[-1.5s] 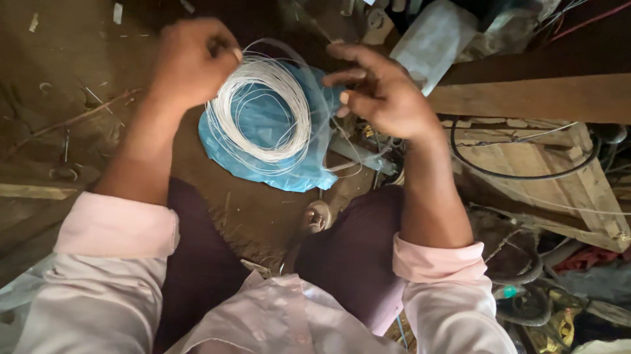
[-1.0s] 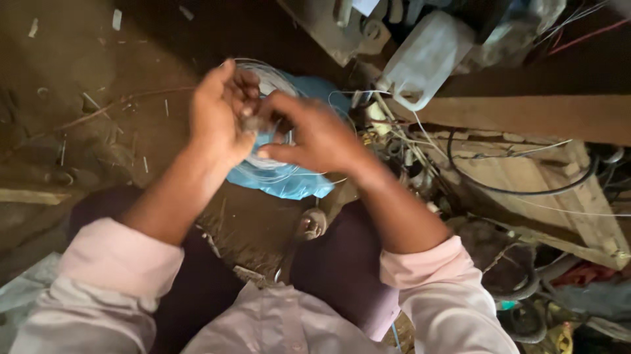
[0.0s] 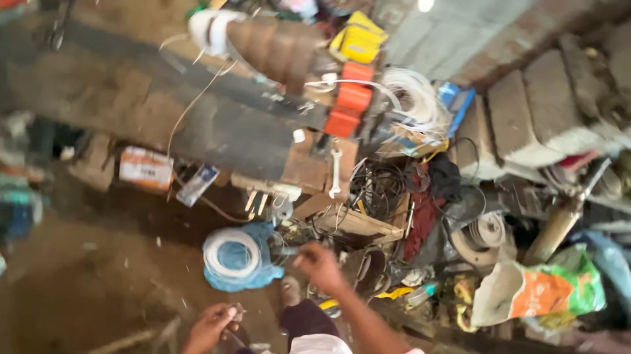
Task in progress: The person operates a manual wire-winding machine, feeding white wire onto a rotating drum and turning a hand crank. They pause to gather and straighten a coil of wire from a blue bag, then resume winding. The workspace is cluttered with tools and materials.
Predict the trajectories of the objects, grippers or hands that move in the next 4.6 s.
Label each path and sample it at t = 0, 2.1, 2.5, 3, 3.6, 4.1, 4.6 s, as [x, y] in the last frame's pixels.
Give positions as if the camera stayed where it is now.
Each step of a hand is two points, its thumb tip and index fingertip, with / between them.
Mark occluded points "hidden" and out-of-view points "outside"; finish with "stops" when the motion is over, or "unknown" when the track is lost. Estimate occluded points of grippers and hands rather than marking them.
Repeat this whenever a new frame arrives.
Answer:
white wire strand: [237, 309] [272, 93] [227, 102] [190, 161] [197, 186] [200, 173] [194, 175]
black hand crank wheel: [375, 123] [375, 123] [375, 123] [381, 120] [383, 124] stops
stepped brown winding drum: [271, 49] [271, 49] [271, 49] [274, 51] [279, 53] [284, 53] [284, 51]
left hand: [238, 302]/[243, 304] [278, 135]/[287, 138] [223, 116]/[238, 123] [180, 191]/[189, 193] [190, 219]/[196, 223] [191, 207]/[199, 211] [184, 207]/[193, 210]
right hand: [296, 263]/[299, 252] [409, 250]/[407, 253] [321, 265]/[326, 256] [403, 132]/[404, 110] [399, 127]/[401, 117] [398, 110]/[404, 104] [381, 113]/[393, 109]

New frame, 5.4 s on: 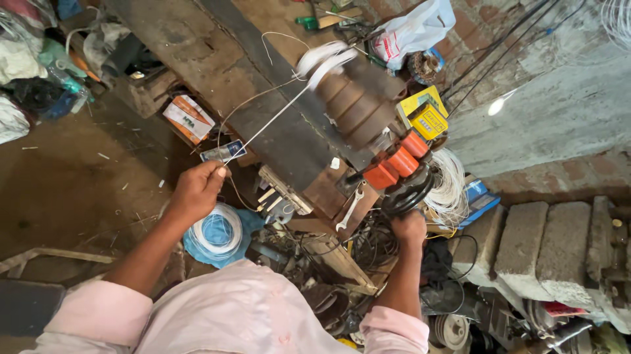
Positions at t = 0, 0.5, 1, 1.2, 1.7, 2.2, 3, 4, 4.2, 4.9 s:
white wire strand: [245, 146] [251, 141] [250, 144] [249, 145] [252, 146] [258, 136] [250, 139] [250, 145] [253, 144] [246, 144]
stepped brown winding drum: [357, 98] [370, 86] [368, 91] [354, 101] [366, 95] [364, 95] [360, 88] [363, 96] [361, 90] [350, 104]
left hand: [223, 170]/[227, 173] [230, 164]/[234, 166] [231, 166]/[234, 169] [230, 167]/[234, 171] [233, 169]/[236, 172] [240, 156]/[242, 158] [231, 163]/[235, 169] [231, 168]/[235, 171] [231, 169]/[234, 172] [224, 166]/[228, 171]
right hand: [392, 211]/[402, 210] [412, 213]/[418, 204] [424, 189]/[433, 188] [418, 184]/[430, 184] [399, 192]/[409, 189] [387, 208]/[399, 207] [407, 214]/[417, 210] [410, 186]/[420, 185] [401, 191]/[411, 188] [392, 209]/[403, 208]

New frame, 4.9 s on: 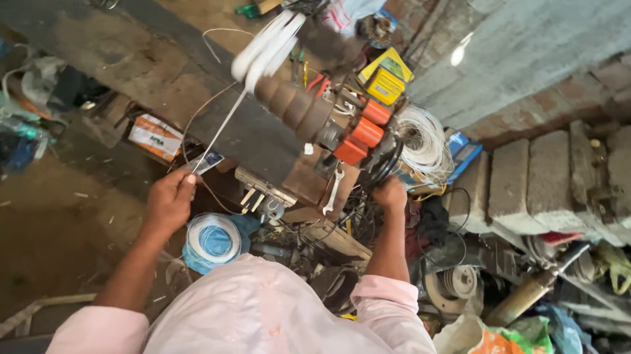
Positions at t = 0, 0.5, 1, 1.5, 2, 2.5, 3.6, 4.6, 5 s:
white wire strand: [209, 148] [214, 139] [220, 133] [218, 140] [212, 139] [217, 137] [237, 149] [251, 136] [251, 138]
stepped brown winding drum: [308, 84] [312, 60] [309, 71] [309, 78] [305, 58] [307, 67] [312, 61] [317, 85] [317, 93]
left hand: [192, 175]/[199, 179] [199, 166]/[204, 170] [207, 161]/[212, 163] [202, 168]/[208, 171] [197, 171]/[203, 173] [203, 166]/[208, 169] [222, 181]/[227, 184] [231, 168]/[233, 169] [232, 169]/[234, 169]
right hand: [374, 179]/[385, 175] [387, 175]/[393, 168] [398, 157]/[405, 152] [391, 143]/[401, 144] [388, 147]/[395, 148] [383, 150]/[392, 150] [375, 160]/[383, 158] [386, 179]/[394, 174] [406, 167]/[408, 159]

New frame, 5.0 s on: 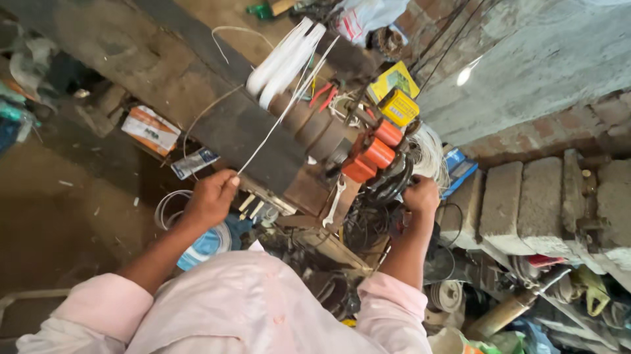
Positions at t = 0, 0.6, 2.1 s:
white wire strand: [258, 148] [243, 158] [257, 154]
stepped brown winding drum: [325, 102] [334, 77] [338, 77]
left hand: [238, 179]/[239, 178] [224, 191]/[227, 192] [238, 183]/[240, 181]
right hand: [408, 186]/[411, 177] [391, 165]/[399, 165] [404, 171]/[413, 169]

